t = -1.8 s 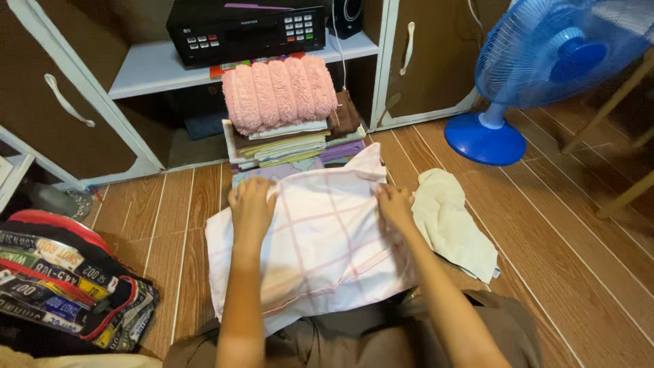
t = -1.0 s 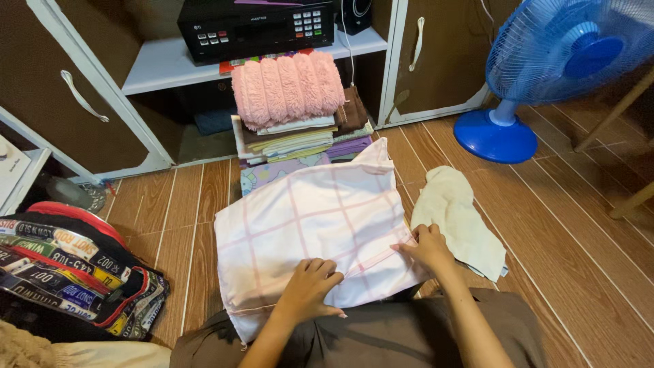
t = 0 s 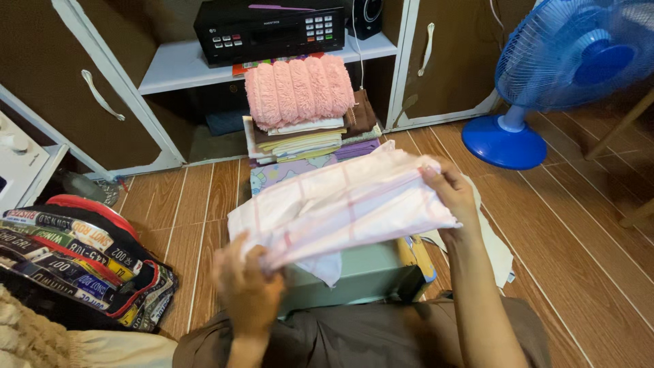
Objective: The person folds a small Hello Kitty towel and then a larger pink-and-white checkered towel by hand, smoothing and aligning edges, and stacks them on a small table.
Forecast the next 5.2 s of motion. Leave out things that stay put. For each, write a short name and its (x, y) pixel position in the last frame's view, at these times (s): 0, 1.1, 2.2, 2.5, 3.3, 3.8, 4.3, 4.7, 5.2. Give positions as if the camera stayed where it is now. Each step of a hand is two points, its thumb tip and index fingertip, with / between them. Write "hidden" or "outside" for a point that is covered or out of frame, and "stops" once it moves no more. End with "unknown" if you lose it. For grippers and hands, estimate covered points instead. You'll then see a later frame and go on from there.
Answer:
pink-and-white checkered towel: (342, 210) (335, 213) (328, 206) (330, 217) (333, 222) (335, 224) (334, 219) (327, 213) (320, 173)
left hand: (273, 264)/(261, 249) (261, 237)/(259, 224) (203, 191)/(200, 193) (233, 191)/(231, 194) (250, 282)/(243, 278) (250, 281)/(243, 273) (238, 254)/(229, 235) (237, 230)/(224, 216) (189, 139)/(169, 138)
right hand: (428, 173)/(423, 168) (401, 216)/(422, 187) (461, 158)/(461, 158) (425, 160)/(419, 168) (419, 238)/(432, 232) (435, 222)/(443, 219) (443, 205)/(446, 188) (434, 190)/(436, 171) (493, 103)/(500, 101)

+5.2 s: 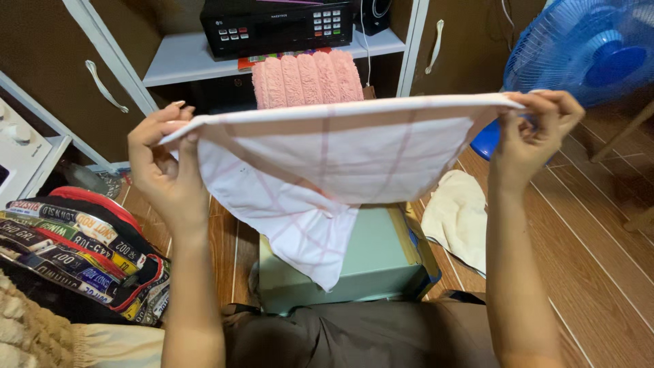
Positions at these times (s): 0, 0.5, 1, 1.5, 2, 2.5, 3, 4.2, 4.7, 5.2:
pink-and-white checkered towel: (327, 169) (325, 196) (330, 218) (326, 176) (322, 170) (332, 126) (344, 250) (348, 275) (355, 280) (359, 278)
left hand: (197, 130)/(176, 128) (219, 162)/(210, 164) (239, 201)/(231, 198) (215, 143)/(204, 142) (209, 134)/(204, 135) (171, 142)/(165, 129) (262, 276)/(260, 280) (316, 281)/(319, 260) (323, 247)/(323, 235) (340, 232)/(341, 217)
right hand: (504, 103)/(511, 100) (445, 138)/(446, 134) (410, 183)/(417, 173) (447, 107)/(454, 108) (445, 103)/(443, 107) (539, 107)/(522, 107) (445, 239)/(443, 247) (375, 284)/(369, 252) (399, 260)/(395, 235) (404, 201)/(413, 193)

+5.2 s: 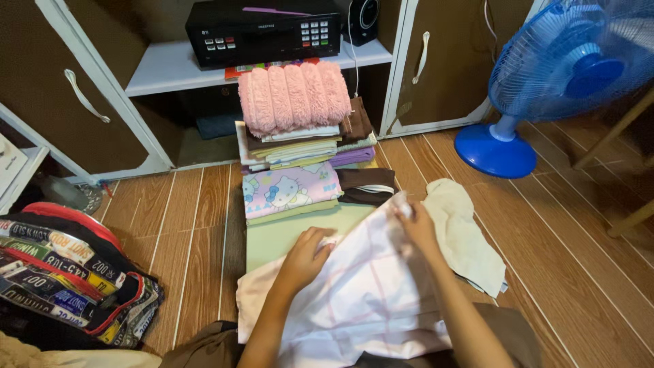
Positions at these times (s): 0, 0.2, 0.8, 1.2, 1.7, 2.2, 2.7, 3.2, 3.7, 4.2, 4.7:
pink-and-white checkered towel: (353, 291) (348, 294) (352, 296) (350, 299) (347, 292) (354, 290) (351, 282) (343, 272) (343, 283) (336, 274) (334, 267)
left hand: (332, 246)/(333, 230) (349, 247)/(341, 208) (358, 248)/(339, 246) (354, 265)/(343, 256) (321, 248)/(309, 232) (304, 277)/(297, 265) (255, 268)/(252, 253) (224, 241)/(213, 235) (247, 227)/(243, 230) (250, 233)/(233, 228) (312, 256)/(295, 227)
right hand: (396, 211)/(404, 203) (367, 237)/(364, 225) (367, 236)/(365, 227) (383, 230)/(381, 225) (411, 233)/(418, 228) (450, 217)/(459, 217) (474, 216)/(480, 219) (471, 193)/(472, 194) (415, 199)/(423, 203) (401, 200)/(409, 194) (338, 254)/(342, 222)

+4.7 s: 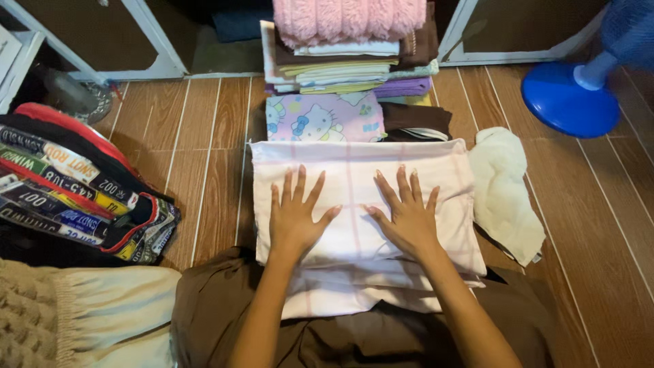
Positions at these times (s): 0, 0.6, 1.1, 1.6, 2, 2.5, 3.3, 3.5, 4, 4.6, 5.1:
left hand: (339, 209)/(323, 172) (345, 229)/(322, 183) (359, 213)/(355, 179) (336, 209)/(317, 175) (295, 207)/(276, 181) (295, 210)/(274, 184) (350, 192)/(336, 160) (345, 194)/(322, 161) (314, 190)/(288, 163) (292, 194)/(267, 169) (275, 194)/(248, 184)
right hand: (368, 210)/(379, 174) (393, 224)/(413, 191) (363, 205)/(363, 179) (391, 198)/(401, 171) (406, 200)/(422, 174) (411, 204)/(427, 180) (348, 190)/(357, 162) (363, 188)/(372, 161) (388, 183)/(396, 158) (425, 178)/(443, 159) (439, 180)/(468, 170)

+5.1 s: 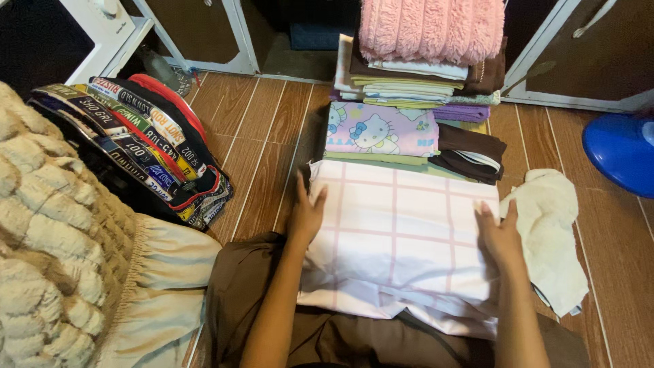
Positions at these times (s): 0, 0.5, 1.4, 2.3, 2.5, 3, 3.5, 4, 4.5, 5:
pink-and-white checkered towel: (401, 243) (407, 241) (408, 250) (401, 259) (402, 266) (394, 262) (391, 263) (405, 258) (429, 248) (427, 250)
left hand: (321, 191)/(297, 178) (319, 190)/(313, 187) (389, 201)/(384, 188) (407, 240)/(413, 211) (404, 251)/(407, 207) (374, 188)/(401, 170) (367, 186)/(390, 186) (366, 190)/(372, 175) (362, 179)/(352, 149) (359, 159)/(366, 154)
right hand: (483, 208)/(516, 203) (493, 217)/(506, 218) (445, 202)/(436, 216) (419, 200)/(423, 198) (419, 196)/(422, 196) (408, 213)/(413, 206) (411, 230)/(413, 224) (470, 228)/(468, 225) (541, 218)/(537, 215) (557, 223)/(549, 226)

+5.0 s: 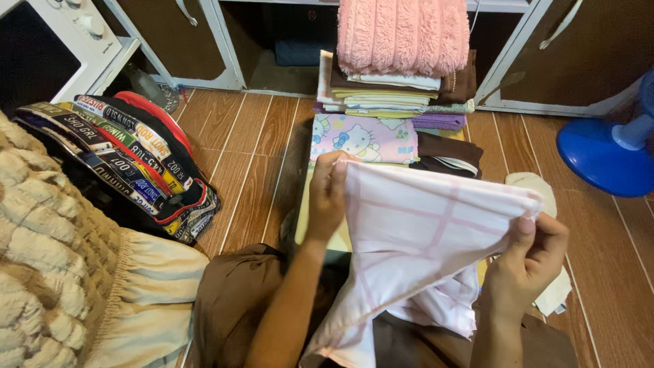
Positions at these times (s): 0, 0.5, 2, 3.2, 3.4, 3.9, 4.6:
pink-and-white checkered towel: (409, 250) (398, 248) (385, 234) (381, 247) (381, 246) (385, 246) (396, 203)
left hand: (342, 166)/(348, 161) (344, 159)/(338, 155) (346, 172)/(333, 150) (342, 195)/(332, 195) (340, 197)/(328, 201) (351, 209)/(341, 198) (351, 151)/(345, 115)
right hand: (526, 220)/(521, 222) (502, 184)/(497, 182) (439, 191)/(449, 173) (424, 231)/(421, 236) (416, 238)/(425, 247) (433, 234)/(441, 215) (446, 183)/(454, 148)

